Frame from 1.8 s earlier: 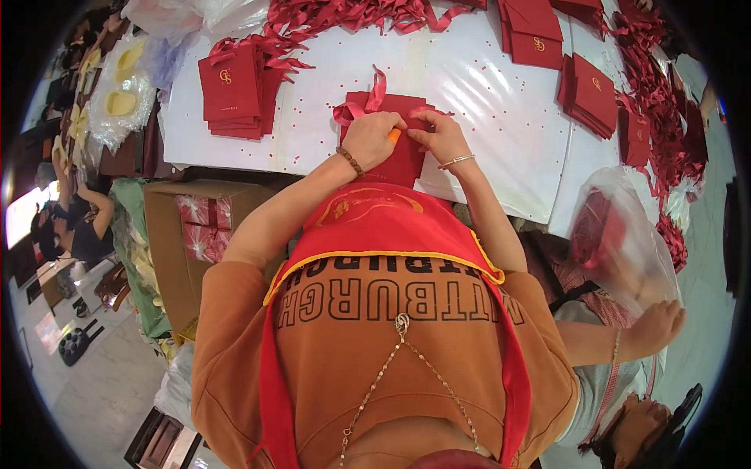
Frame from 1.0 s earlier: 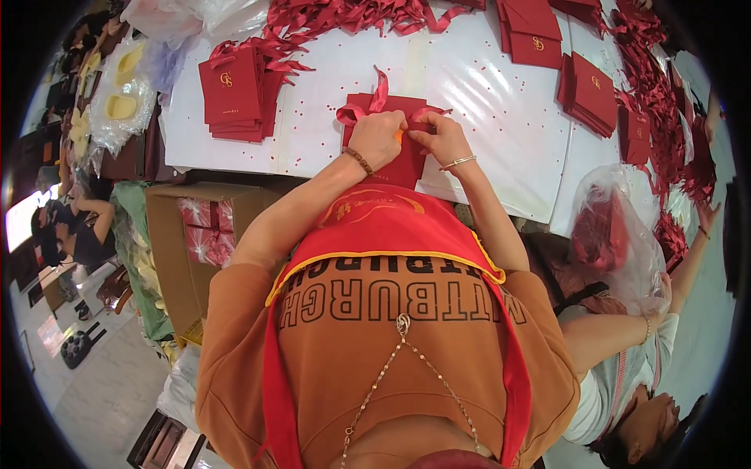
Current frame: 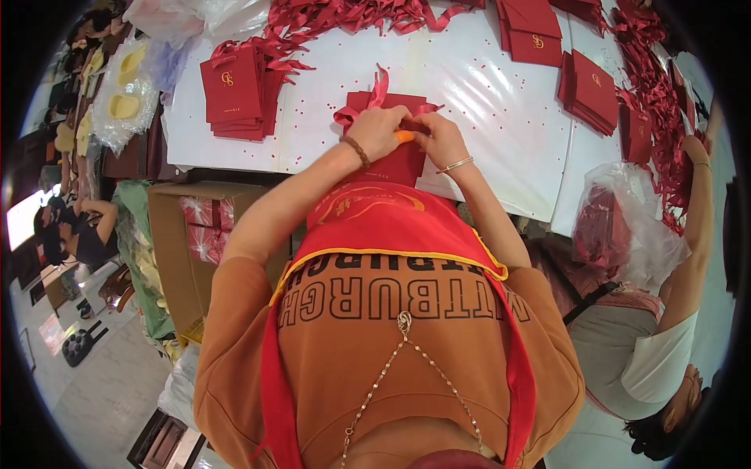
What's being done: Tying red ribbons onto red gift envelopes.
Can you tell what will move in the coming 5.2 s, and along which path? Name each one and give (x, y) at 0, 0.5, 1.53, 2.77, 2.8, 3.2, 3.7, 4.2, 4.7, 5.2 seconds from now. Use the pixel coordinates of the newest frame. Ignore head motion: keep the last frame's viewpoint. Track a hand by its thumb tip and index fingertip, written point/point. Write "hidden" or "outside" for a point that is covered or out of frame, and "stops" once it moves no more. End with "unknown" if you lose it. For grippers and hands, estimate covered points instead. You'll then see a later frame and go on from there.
red gift envelope with gold logo: (385, 145) (382, 146) (380, 142) (370, 145) (368, 144) (369, 133) (242, 92) (241, 92) (248, 111) hidden
stack of red envelopes with ribbon handles: (239, 93) (239, 93) (239, 93) (239, 93) (239, 93) (239, 93) (239, 93) (242, 100) (244, 116) (223, 74)
red satin ribbon: (346, 116) (381, 157) (368, 132) (368, 93) (366, 90) (379, 99) (235, 57) (233, 63) (248, 82) hidden
left hand: (403, 125)/(407, 113) (400, 123)/(403, 112) (374, 62)/(373, 70) (382, 72)/(388, 72) (373, 59)/(379, 60) (352, 99)/(349, 86) (220, 72)/(215, 62) (225, 77)/(223, 69) (231, 96)/(238, 96) (226, 95)/(204, 54)
right hand: (411, 135)/(412, 123) (412, 132)/(413, 122) (406, 141)/(409, 133) (393, 143)/(401, 110) (391, 143)/(400, 110) (393, 122)/(408, 102) (326, 119)/(329, 96) (261, 95)/(271, 53) (262, 123)/(287, 83) (239, 107)/(259, 34)

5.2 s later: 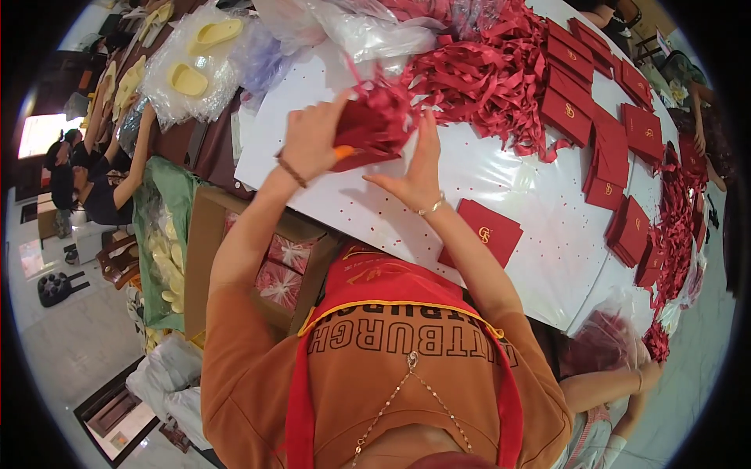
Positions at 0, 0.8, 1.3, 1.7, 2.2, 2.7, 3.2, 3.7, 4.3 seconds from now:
stack of red envelopes with ribbon handles: (367, 134) (348, 137) (355, 155) (358, 168) (363, 162) (314, 108) (310, 96) stops
left hand: (353, 151)/(346, 94) (290, 113)/(311, 105) (281, 161)/(312, 134) (347, 206)/(341, 154) (348, 172)/(346, 144) (300, 96)/(301, 94) (294, 84)/(285, 77) (475, 97)/(473, 59) (446, 125)/(445, 116)
right hand: (368, 174)/(425, 115) (369, 150)/(387, 92) (355, 175)/(387, 116) (369, 198)/(379, 147) (365, 173)/(374, 140) (420, 175)/(428, 158) (511, 224)/(518, 217) (494, 230)/(514, 219) (496, 219)/(511, 207)

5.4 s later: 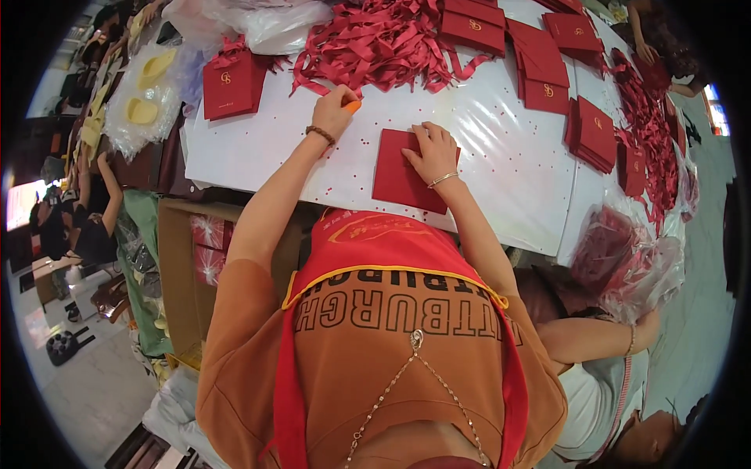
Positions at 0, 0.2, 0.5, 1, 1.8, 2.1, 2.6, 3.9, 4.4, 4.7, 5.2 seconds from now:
red satin ribbon: (352, 94) (340, 119) (322, 161) (326, 162) (330, 157) (330, 157) (331, 147) (349, 188) (354, 184) (351, 181) (357, 178)
left hand: (357, 104)/(353, 101) (365, 133)/(366, 130) (385, 159)/(388, 154) (386, 153)/(387, 148) (389, 152)/(391, 150) (390, 152)/(389, 149) (387, 150)/(389, 148) (397, 152)/(396, 152) (393, 138)/(392, 139) (341, 106)/(331, 113) (371, 125)/(367, 127)
right hand: (407, 152)/(414, 129) (404, 157)/(411, 134) (400, 163)/(408, 145) (399, 158)/(400, 145) (400, 159)/(401, 144) (400, 159)/(399, 145) (399, 160)/(397, 146) (401, 167)/(406, 154) (393, 171)/(394, 157) (401, 159)/(405, 146) (394, 158)/(396, 144)

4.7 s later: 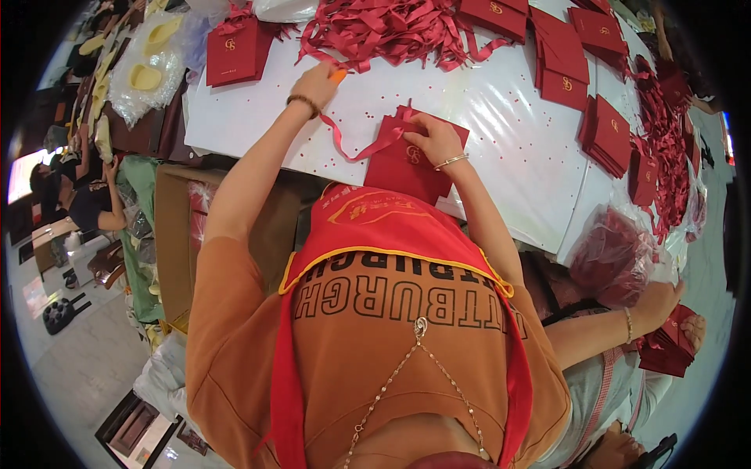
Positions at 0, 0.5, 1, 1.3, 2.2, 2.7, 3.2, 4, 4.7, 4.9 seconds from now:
red satin ribbon: (351, 155) (357, 152) (371, 144) (372, 144) (366, 149) (367, 148) (371, 147) (369, 152) (375, 170) (376, 173)
left hand: (345, 78)/(335, 83) (376, 98)/(371, 101) (390, 118)/(388, 111) (398, 115)/(397, 113) (425, 141)/(422, 137) (428, 139)/(424, 138) (429, 142)/(431, 139) (422, 143)/(427, 136) (431, 142)/(423, 134) (425, 133)/(415, 133)
right hand: (405, 136)/(410, 123) (397, 134)/(401, 120) (400, 134)/(404, 120) (400, 135)/(405, 123) (435, 148)/(437, 136) (438, 143)/(437, 136) (440, 144)/(437, 137) (437, 150)/(437, 139) (435, 152)/(435, 145) (428, 152)/(429, 146)

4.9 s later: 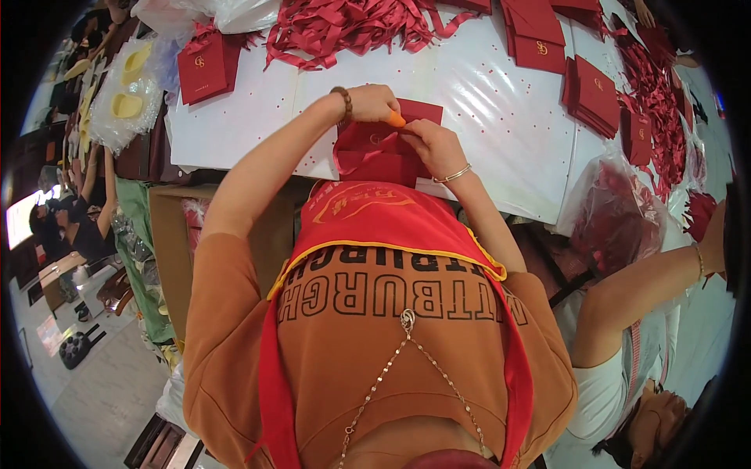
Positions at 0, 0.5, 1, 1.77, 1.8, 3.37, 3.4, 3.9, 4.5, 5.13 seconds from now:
red satin ribbon: (356, 164) (360, 161) (370, 158) (373, 142) (376, 136) (359, 87) stops
red satin ribbon: hidden hidden hidden hidden hidden (337, 27) (342, 24) (307, 12) (269, 87) (266, 86)
left hand: (400, 118)/(392, 119) (402, 115)/(400, 117) (395, 92)/(393, 100) (402, 88)/(402, 90) (397, 73)/(396, 74) (345, 27)/(337, 11) (341, 26)/(330, 9) (288, 21)/(271, 5) (251, 107)/(249, 95) (272, 123)/(268, 119)
right hand: (406, 136)/(407, 130) (408, 140)/(409, 132) (409, 135)/(412, 126) (395, 142)/(400, 131) (394, 144)/(400, 133) (361, 136)/(357, 106) (362, 137)/(359, 107) (380, 145)/(380, 118) (382, 142)/(382, 115) (379, 138)/(381, 108)

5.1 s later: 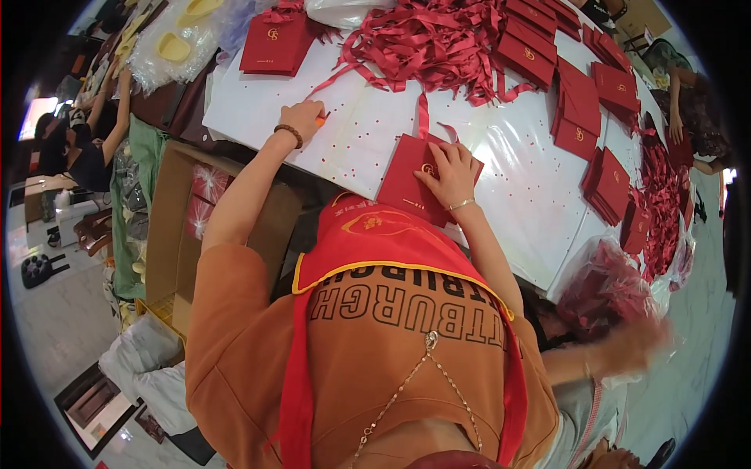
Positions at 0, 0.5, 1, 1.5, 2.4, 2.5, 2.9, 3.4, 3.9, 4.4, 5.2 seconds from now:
red satin ribbon: (327, 84) (371, 114) (373, 119) (372, 119) (387, 156) (390, 157) (389, 163) (390, 165) (386, 150) (401, 151) (395, 154)
left hand: (320, 121)/(317, 116) (407, 153)/(411, 150) (414, 152)/(414, 147) (414, 150)/(413, 146) (423, 144)/(415, 139) (418, 152)/(409, 150) (415, 156)/(408, 154) (428, 148)/(423, 140) (382, 87)/(370, 93) (415, 122)/(409, 119) (442, 174)/(445, 169)
right hand: (420, 173)/(431, 146) (422, 160)/(430, 148) (424, 161)/(426, 145) (423, 162)/(425, 146) (426, 168)/(432, 161) (426, 169)/(429, 161) (425, 170)/(426, 163) (430, 169)/(431, 162) (430, 165)/(433, 159) (427, 163)/(433, 152) (454, 174)/(457, 164)

